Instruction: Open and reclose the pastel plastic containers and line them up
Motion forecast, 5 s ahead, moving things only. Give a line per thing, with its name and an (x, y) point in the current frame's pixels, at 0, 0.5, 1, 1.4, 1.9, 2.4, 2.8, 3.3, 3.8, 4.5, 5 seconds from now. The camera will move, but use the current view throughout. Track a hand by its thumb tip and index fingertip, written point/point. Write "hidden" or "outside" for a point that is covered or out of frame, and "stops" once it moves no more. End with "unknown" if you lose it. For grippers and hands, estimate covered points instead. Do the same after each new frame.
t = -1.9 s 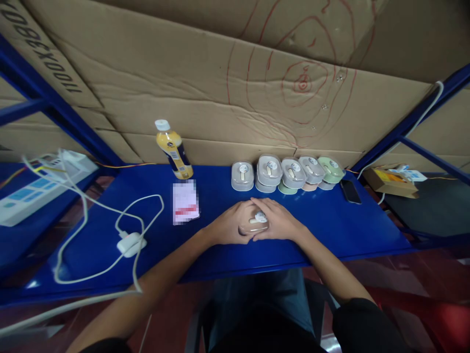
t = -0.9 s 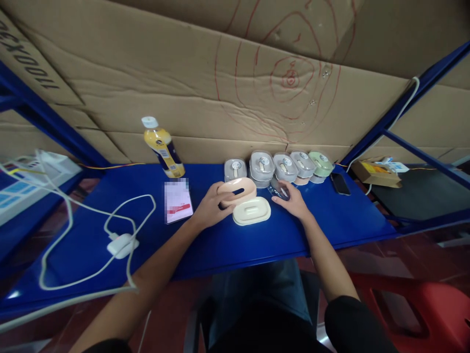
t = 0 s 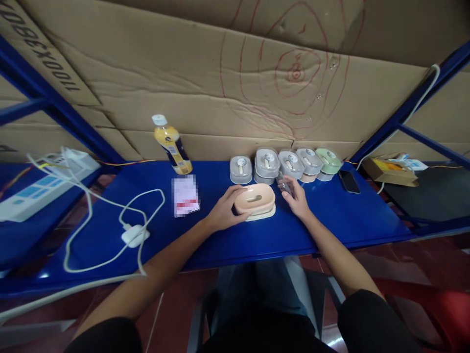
peach plastic container: (254, 200) (258, 206) (254, 204) (254, 203) (256, 204) (256, 205) (255, 203) (237, 158) (244, 161) (227, 161) (227, 161)
clear plastic lid: (286, 185) (260, 203) (256, 202) (255, 200) (257, 201) (257, 202) (255, 199) hidden hidden hidden hidden
green plastic container: (328, 161) (328, 161) (328, 161) (328, 161) (328, 161) (328, 161) (328, 161) (329, 159) (322, 159) (312, 158) (312, 157)
left hand: (249, 213)/(249, 190) (254, 221)/(249, 188) (251, 217)/(246, 187) (250, 216)/(249, 188) (254, 216)/(251, 190) (253, 219)/(249, 189) (250, 216)/(247, 186) (246, 164)/(221, 154) (246, 168)/(231, 157) (231, 172)/(217, 160) (238, 172)/(209, 157)
right hand: (280, 193)/(281, 177) (259, 218)/(255, 190) (254, 219)/(249, 190) (253, 217)/(250, 190) (257, 220)/(252, 189) (258, 223)/(251, 190) (260, 221)/(258, 183) (330, 168)/(330, 161) (339, 160)/(334, 157) (320, 163)/(320, 157) (304, 170)/(325, 153)

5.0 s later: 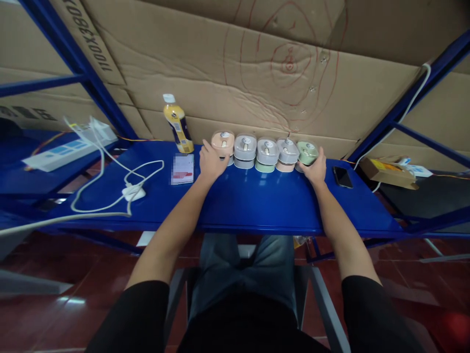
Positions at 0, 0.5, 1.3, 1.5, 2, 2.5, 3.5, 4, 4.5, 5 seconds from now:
green plastic container: (307, 152) (306, 153) (292, 147) (262, 178) (259, 185) (260, 181) (260, 184) (262, 187) (324, 186) (320, 164)
clear plastic lid: hidden hidden hidden (262, 169) (259, 181) (288, 173) (267, 180) (262, 183) hidden hidden
left hand: (232, 156)/(208, 140) (251, 166)/(253, 158) (258, 173)/(256, 158) (254, 181)/(255, 165) (256, 199)/(256, 168) (255, 189)/(256, 183) (258, 196)/(254, 167) (257, 200)/(253, 169) (254, 194)/(253, 172) (254, 194)/(253, 174)
right hand: (297, 162)/(319, 148) (298, 163)/(313, 148) (297, 163)/(303, 140) (276, 191)/(268, 165) (257, 198)/(256, 170) (284, 184)/(282, 168) (265, 194)/(260, 169) (262, 198)/(258, 175) (320, 193)/(331, 180) (314, 172)/(329, 165)

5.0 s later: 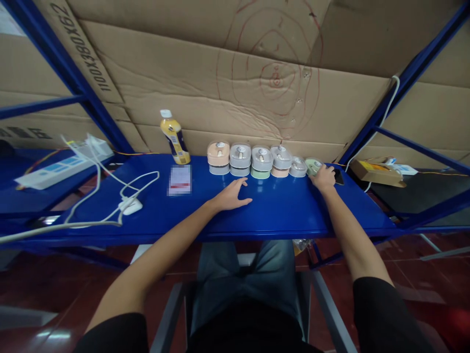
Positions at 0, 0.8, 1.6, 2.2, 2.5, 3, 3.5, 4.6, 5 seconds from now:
gray plastic container: (298, 167) (302, 183) (252, 193) (234, 181) (254, 191) (252, 193) (251, 193) (302, 182) (294, 166)
clear plastic lid: hidden (302, 179) (267, 182) (281, 182) (271, 183) (254, 189) (253, 189) hidden hidden
left hand: (251, 200)/(249, 180) (251, 200)/(250, 181) (251, 205)/(252, 180) (235, 187)/(234, 180) (251, 200)/(248, 175) (252, 206)/(248, 176) (251, 208)/(246, 175) (249, 197)/(248, 191) (248, 197)/(248, 192)
right hand: (309, 176)/(322, 168) (297, 182)/(309, 176) (261, 193)/(263, 176) (276, 188)/(280, 177) (265, 194)/(268, 174) (250, 205)/(250, 181) (249, 203)/(248, 181) (301, 188)/(311, 179) (291, 170)/(296, 158)

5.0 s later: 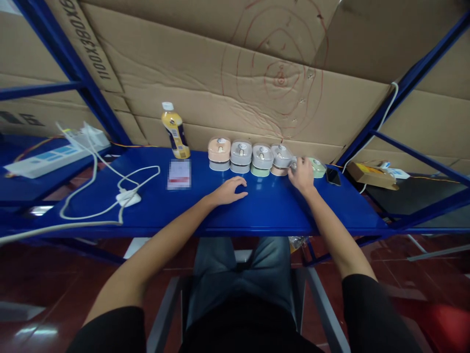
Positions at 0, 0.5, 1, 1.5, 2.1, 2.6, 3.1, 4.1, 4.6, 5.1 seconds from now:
gray plastic container: (281, 156) (281, 157) (278, 159) (250, 184) (251, 188) (245, 179) (253, 187) (249, 190) (251, 192) (320, 153)
clear plastic lid: hidden hidden hidden (250, 178) (265, 177) (279, 177) (261, 183) (249, 187) (251, 189) hidden
left hand: (248, 194)/(247, 189) (247, 194)/(247, 189) (247, 184)/(248, 177) (245, 189)/(243, 175) (248, 201)/(249, 178) (242, 188)/(242, 182) (250, 201)/(246, 172) (244, 205)/(245, 179) (243, 206)/(244, 184) (246, 199)/(244, 187)
right hand: (290, 169)/(295, 158) (276, 166)/(282, 153) (281, 168)/(288, 153) (259, 200)/(255, 175) (260, 185)/(262, 171) (272, 182)/(274, 173) (257, 196)/(257, 173) (245, 200)/(247, 177) (251, 208)/(250, 179) (312, 162)/(332, 152)

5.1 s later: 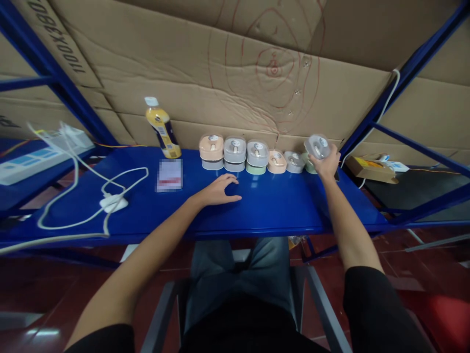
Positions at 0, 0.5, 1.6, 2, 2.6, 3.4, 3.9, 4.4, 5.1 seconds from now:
peach plastic container: (277, 162) (277, 162) (243, 191) (243, 187) (231, 176) (244, 187) (241, 190) (273, 180) (293, 154)
clear plastic lid: hidden hidden (244, 187) (265, 176) (273, 174) (247, 183) (243, 186) hidden hidden
left hand: (241, 199)/(239, 186) (240, 198)/(239, 186) (243, 205)/(242, 172) (243, 198)/(244, 180) (231, 181)/(231, 176) (243, 204)/(241, 171) (238, 205)/(240, 174) (240, 199)/(241, 176) (241, 196)/(241, 184)
right hand: (310, 157)/(330, 146) (308, 154)/(321, 145) (240, 204)/(243, 175) (258, 185)/(261, 168) (268, 182)/(273, 169) (241, 198)/(239, 176) (238, 201)/(237, 179) (275, 193)/(281, 169) (284, 152)/(297, 145)

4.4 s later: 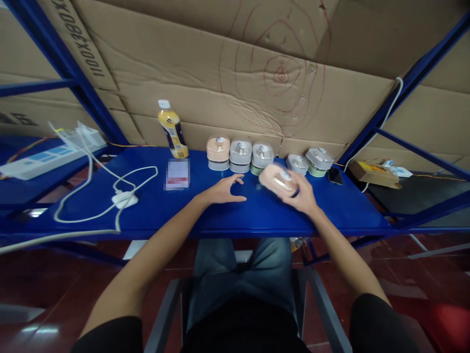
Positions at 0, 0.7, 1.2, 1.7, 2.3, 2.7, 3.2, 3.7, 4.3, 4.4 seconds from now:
peach plastic container: (278, 180) (297, 156) stops
gray plastic container: (262, 155) (262, 155) (261, 153) (256, 166) (249, 184) (251, 184) (242, 177) (251, 186) (271, 185) (280, 184)
clear plastic lid: hidden hidden hidden hidden (250, 181) (276, 166) (272, 168) (252, 183) (271, 182) (280, 181)
left hand: (245, 199)/(245, 176) (246, 196)/(246, 184) (245, 196)/(245, 185) (243, 186)/(241, 166) (247, 202)/(245, 170) (247, 193)/(249, 187) (241, 185)/(241, 172) (249, 203)/(245, 170) (247, 194)/(245, 174) (247, 193)/(245, 175)
right hand: (279, 194)/(285, 170) (288, 154)/(301, 147) (252, 160)/(266, 148) unknown

